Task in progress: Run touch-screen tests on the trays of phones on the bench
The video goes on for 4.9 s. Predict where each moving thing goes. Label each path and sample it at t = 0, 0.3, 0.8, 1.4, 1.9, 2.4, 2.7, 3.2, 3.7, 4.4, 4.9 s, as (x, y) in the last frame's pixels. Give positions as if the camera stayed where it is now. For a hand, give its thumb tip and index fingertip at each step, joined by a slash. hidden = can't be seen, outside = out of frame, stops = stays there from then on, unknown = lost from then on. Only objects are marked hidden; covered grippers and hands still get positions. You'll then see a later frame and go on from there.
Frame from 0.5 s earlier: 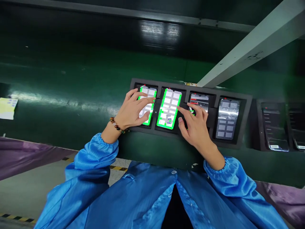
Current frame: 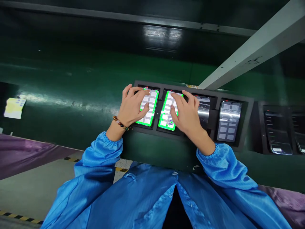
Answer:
left hand: (150, 103)/(150, 95) (147, 102)/(148, 94) (149, 103)/(151, 95) (150, 109)/(153, 101) (143, 131)/(146, 124) (146, 120)/(150, 111) (151, 109)/(152, 100) (152, 111)/(154, 103) (140, 109)/(141, 102) (143, 109)/(145, 105) (141, 111)/(143, 106)
right hand: (173, 106)/(170, 95) (172, 104)/(168, 93) (168, 104)/(165, 93) (174, 112)/(170, 102) (173, 131)/(166, 123) (175, 119)/(169, 109) (175, 111)/(169, 100) (181, 113)/(176, 103) (167, 116)/(160, 107) (179, 121)/(174, 111) (173, 121)/(168, 111)

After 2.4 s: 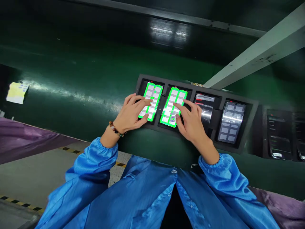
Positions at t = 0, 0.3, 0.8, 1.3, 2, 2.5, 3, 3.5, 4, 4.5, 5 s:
left hand: (148, 115)/(152, 106) (154, 104)/(156, 95) (155, 106)/(157, 98) (143, 103)/(144, 97) (146, 104)/(148, 99) (143, 105)/(146, 100) (150, 113)/(155, 108) (145, 112)/(150, 107) (144, 112)/(148, 108) (140, 109)/(143, 108) (142, 120)/(146, 116)
right hand: (177, 115)/(172, 105) (178, 108)/(173, 97) (184, 110)/(179, 99) (170, 112)/(163, 102) (181, 119)/(177, 108) (175, 118)/(171, 107) (176, 123)/(172, 113) (170, 123)/(165, 113) (173, 118)/(170, 109) (183, 122)/(179, 116) (170, 131)/(163, 121)

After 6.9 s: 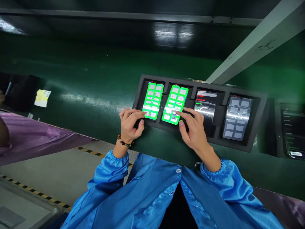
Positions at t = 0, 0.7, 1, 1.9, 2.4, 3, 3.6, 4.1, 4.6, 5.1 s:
black foam tray holding four phones: (192, 109) (192, 109) (192, 108) (176, 125) stops
left hand: (142, 121)/(145, 119) (146, 126)/(148, 123) (138, 105)/(135, 96) (139, 120)/(141, 110) (147, 117)/(149, 110) (171, 127)/(179, 125) (175, 137)/(184, 136) (181, 122)/(187, 115) (181, 126)/(186, 120) (150, 133)/(157, 129)
right hand: (181, 122)/(175, 112) (265, 121)/(268, 111) (259, 119)/(262, 110) (240, 138)/(250, 127) (238, 137)/(247, 127) (238, 136)/(245, 125) (237, 138)/(234, 128) (224, 127)/(220, 116) (220, 129)/(215, 119) (228, 135)/(226, 125)

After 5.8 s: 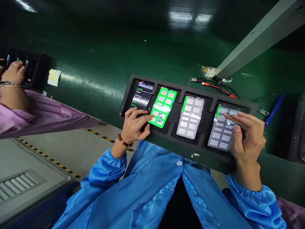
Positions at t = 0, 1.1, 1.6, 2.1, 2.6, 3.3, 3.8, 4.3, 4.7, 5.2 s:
left hand: (147, 124)/(154, 119) (177, 116)/(187, 111) (173, 130)/(182, 128) (170, 138)/(177, 137) (174, 135)/(180, 129) (172, 144)/(177, 143) (187, 149)/(194, 145) (186, 144)/(198, 138) (187, 136)/(201, 129) (191, 125)/(204, 116)
right hand: (233, 128)/(231, 116) (230, 122)/(222, 114) (223, 136)/(214, 125) (220, 148)/(212, 139) (220, 154)/(211, 148) (224, 157)/(216, 149) (235, 161)/(229, 153) (234, 155)/(232, 142) (236, 147)/(236, 134) (242, 133)/(240, 119)

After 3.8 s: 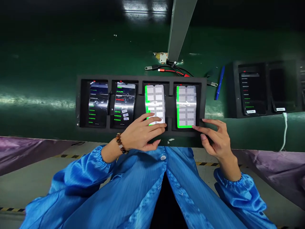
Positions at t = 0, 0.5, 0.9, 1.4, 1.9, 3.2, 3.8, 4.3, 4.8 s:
left hand: (159, 139)/(165, 133) (157, 135)/(166, 125) (155, 127)/(166, 116) (156, 114)/(165, 102) (156, 103)/(163, 92) (151, 102)/(156, 94) (153, 116)/(158, 108) (152, 112)/(157, 101) (152, 113)/(155, 102)
right hand: (202, 134)/(195, 129) (199, 130)/(194, 119) (199, 122)/(195, 110) (200, 108)/(195, 96) (199, 99)/(195, 88) (191, 100)/(185, 91) (193, 112)/(186, 103) (194, 114)/(186, 104) (192, 106)/(187, 96)

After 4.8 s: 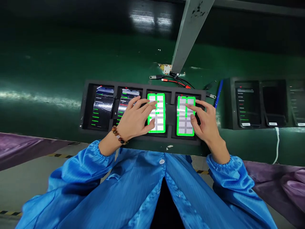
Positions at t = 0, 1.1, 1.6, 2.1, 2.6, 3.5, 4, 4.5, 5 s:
left hand: (153, 119)/(158, 109) (152, 131)/(158, 124) (150, 141)/(156, 136) (145, 138)/(152, 134) (156, 138)/(162, 131) (157, 131)/(163, 124) (152, 127)/(157, 117) (151, 123)/(156, 112) (163, 122)/(168, 112)
right hand: (192, 115)/(187, 106) (192, 125)/(186, 116) (195, 137)/(186, 130) (190, 138)/(179, 131) (202, 137)/(193, 129) (201, 130)/(193, 121) (193, 125)/(185, 117) (190, 120)/(183, 112) (201, 117)/(194, 110)

